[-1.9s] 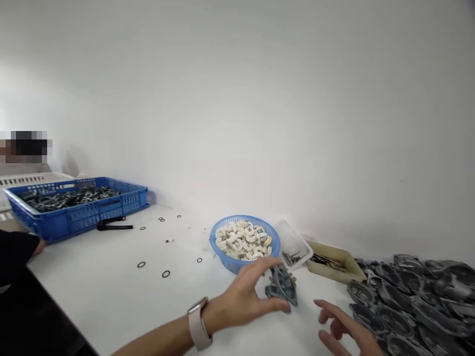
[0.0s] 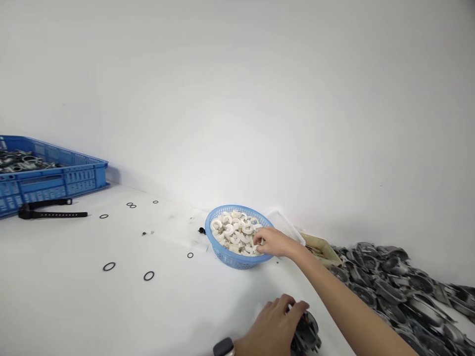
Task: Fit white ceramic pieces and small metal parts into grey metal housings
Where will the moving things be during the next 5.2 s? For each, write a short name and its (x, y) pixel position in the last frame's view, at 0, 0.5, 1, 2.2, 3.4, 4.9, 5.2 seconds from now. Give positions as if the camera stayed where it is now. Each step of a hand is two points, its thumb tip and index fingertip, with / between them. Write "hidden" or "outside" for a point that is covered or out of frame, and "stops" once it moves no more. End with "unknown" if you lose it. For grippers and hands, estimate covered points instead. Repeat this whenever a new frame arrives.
white C-shaped ceramic piece: (259, 243) (269, 239) (320, 297) (299, 300) (301, 319) (300, 322) (300, 322)
left hand: outside/(308, 306) outside/(307, 309) (298, 350)/(306, 306) (293, 303)/(290, 314) (303, 344)/(300, 314) (315, 353)/(299, 313) (313, 351)/(300, 313)
right hand: (258, 247)/(256, 247) (271, 243)/(268, 241) (327, 307)/(314, 301) (312, 308)/(295, 291) (314, 337)/(299, 304) (276, 248)/(277, 244) (278, 247)/(279, 246)

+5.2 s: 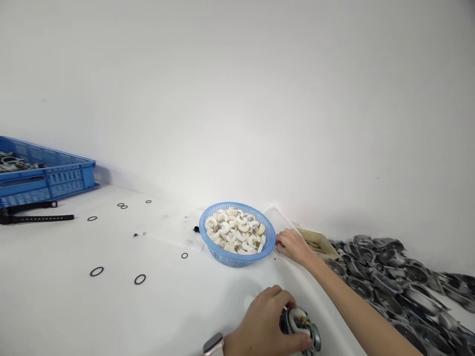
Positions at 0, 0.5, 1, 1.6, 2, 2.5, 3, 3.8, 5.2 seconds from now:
small metal pin: hidden (310, 290) (309, 307) (308, 307) (307, 314) (313, 318) (315, 319) hidden hidden
left hand: (311, 350)/(297, 310) (302, 334)/(300, 314) (305, 332)/(299, 313) (306, 332)/(297, 313) (302, 333)/(296, 313) (303, 335)/(300, 316) (302, 336)/(301, 315) (303, 338)/(302, 317) (298, 339)/(296, 313)
right hand: (275, 243)/(277, 242) (312, 288)/(307, 285) (310, 302)/(307, 303) (311, 300)/(301, 305) (322, 319)/(307, 303) (325, 334)/(307, 306) (325, 335)/(306, 306) (324, 336)/(307, 309) (323, 337)/(309, 314)

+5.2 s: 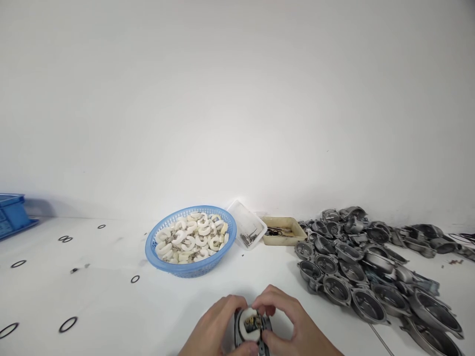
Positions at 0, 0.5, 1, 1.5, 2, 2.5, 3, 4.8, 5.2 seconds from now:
grey metal housing: (252, 330) (252, 331) (252, 331) (252, 331) (252, 330) (251, 330) (252, 331) hidden outside
grey metal housing: hidden hidden hidden hidden hidden (78, 264) (78, 264) (117, 282) (154, 329)
left hand: (250, 347)/(251, 316) (246, 347)/(250, 319) (246, 347)/(252, 319) (247, 347)/(251, 319) (248, 346)/(251, 318) (247, 347)/(251, 317) (249, 345)/(251, 317) (107, 281)/(127, 267) (153, 320)/(174, 292)

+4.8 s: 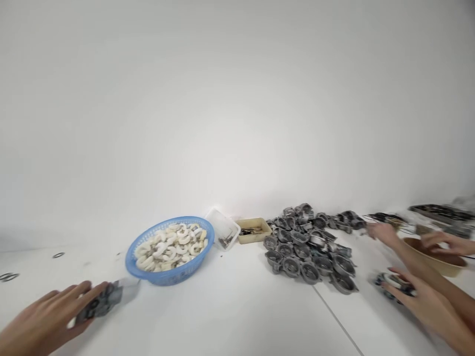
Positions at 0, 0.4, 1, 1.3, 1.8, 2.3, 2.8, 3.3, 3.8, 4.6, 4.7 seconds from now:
grey metal housing: (100, 301) (155, 310) (209, 312) (213, 306) (215, 313) (215, 321) (217, 320) (213, 323) (213, 323) (217, 322) (217, 322)
white C-shaped ceramic piece: hidden hidden hidden hidden hidden hidden hidden (163, 250) (188, 263) (229, 311) (229, 312)
left hand: (86, 306)/(106, 288) (147, 317)/(165, 290) (207, 315)/(218, 296) (213, 334)/(217, 283) (218, 340)/(220, 297) (207, 317)/(220, 296) (223, 345)/(228, 299) (220, 343)/(227, 299) (217, 344)/(226, 302) outside/(226, 304) (226, 355)/(226, 305)

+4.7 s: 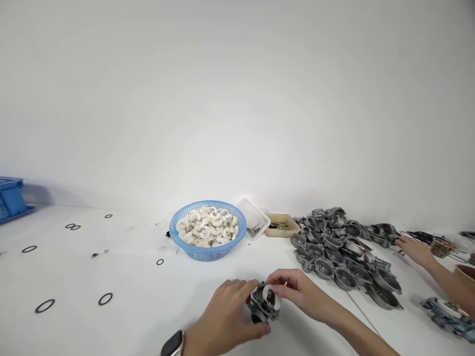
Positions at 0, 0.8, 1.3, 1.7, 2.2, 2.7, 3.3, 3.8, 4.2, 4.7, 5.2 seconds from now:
left hand: (266, 334)/(264, 289) (263, 325)/(267, 290) (264, 328)/(262, 280) (272, 334)/(261, 287) (273, 339)/(263, 289) (273, 337)/(263, 289) (272, 333)/(263, 290) (274, 340)/(262, 292) (265, 336)/(261, 283) (265, 321)/(267, 283) (266, 320)/(266, 283)
right hand: (271, 286)/(265, 287) (270, 276)/(263, 276) (260, 238)/(256, 238) (256, 239)/(252, 238) (254, 236)/(254, 240) (249, 236)/(253, 235) (247, 234)/(248, 228) (265, 237)/(265, 238) (281, 265)/(280, 266) outside unknown

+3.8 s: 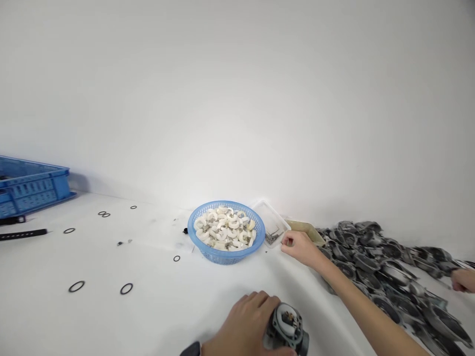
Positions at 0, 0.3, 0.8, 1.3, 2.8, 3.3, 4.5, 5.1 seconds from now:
small metal pin: hidden hidden hidden hidden hidden (289, 258) (296, 310) (295, 309)
left hand: outside/(283, 308) outside/(282, 298) (287, 344)/(290, 300) (289, 344)/(289, 300) outside/(294, 312) (295, 352)/(293, 310) (293, 341)/(290, 317) (295, 337)/(293, 318)
right hand: (285, 246)/(286, 247) (306, 281)/(304, 282) outside unknown

